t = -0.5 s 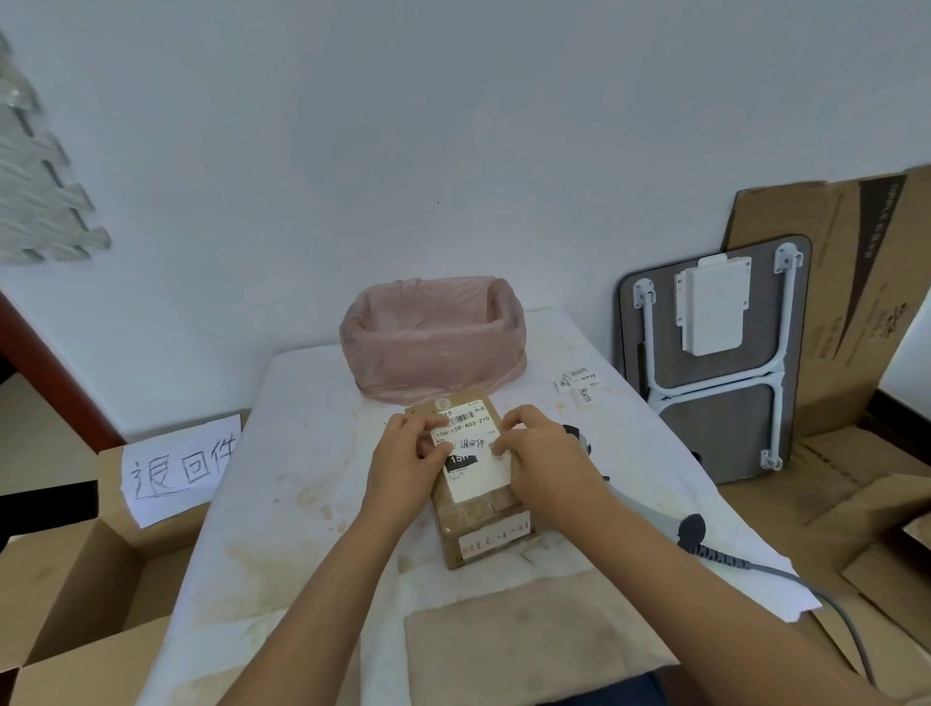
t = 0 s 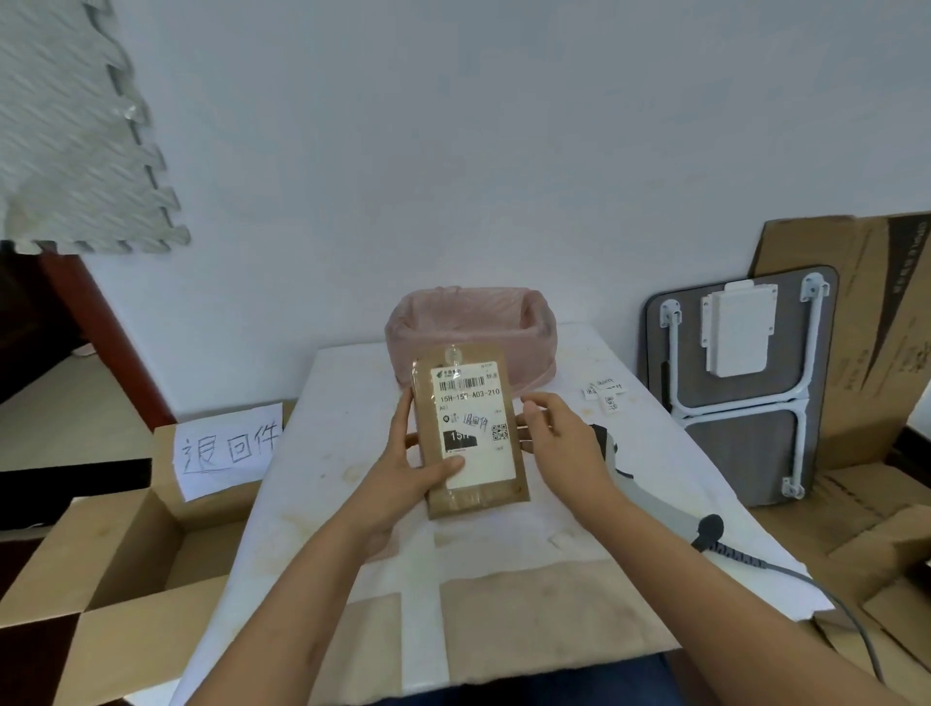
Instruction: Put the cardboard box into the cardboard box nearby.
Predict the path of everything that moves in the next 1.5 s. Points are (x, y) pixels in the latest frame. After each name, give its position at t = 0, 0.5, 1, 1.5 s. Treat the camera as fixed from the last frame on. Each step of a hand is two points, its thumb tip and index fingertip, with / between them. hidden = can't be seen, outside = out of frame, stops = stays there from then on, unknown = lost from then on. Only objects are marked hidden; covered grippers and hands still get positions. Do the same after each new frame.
small brown cardboard parcel with white shipping label: (468, 429) (152, 449) (213, 531) (246, 542)
left hand: (464, 457)/(415, 383) (136, 477)/(93, 463) (185, 526)/(170, 539) (221, 559)/(217, 532)
right hand: (529, 401)/(516, 402) (345, 433)/(335, 437) (276, 426)/(270, 430) (286, 425)/(279, 426)

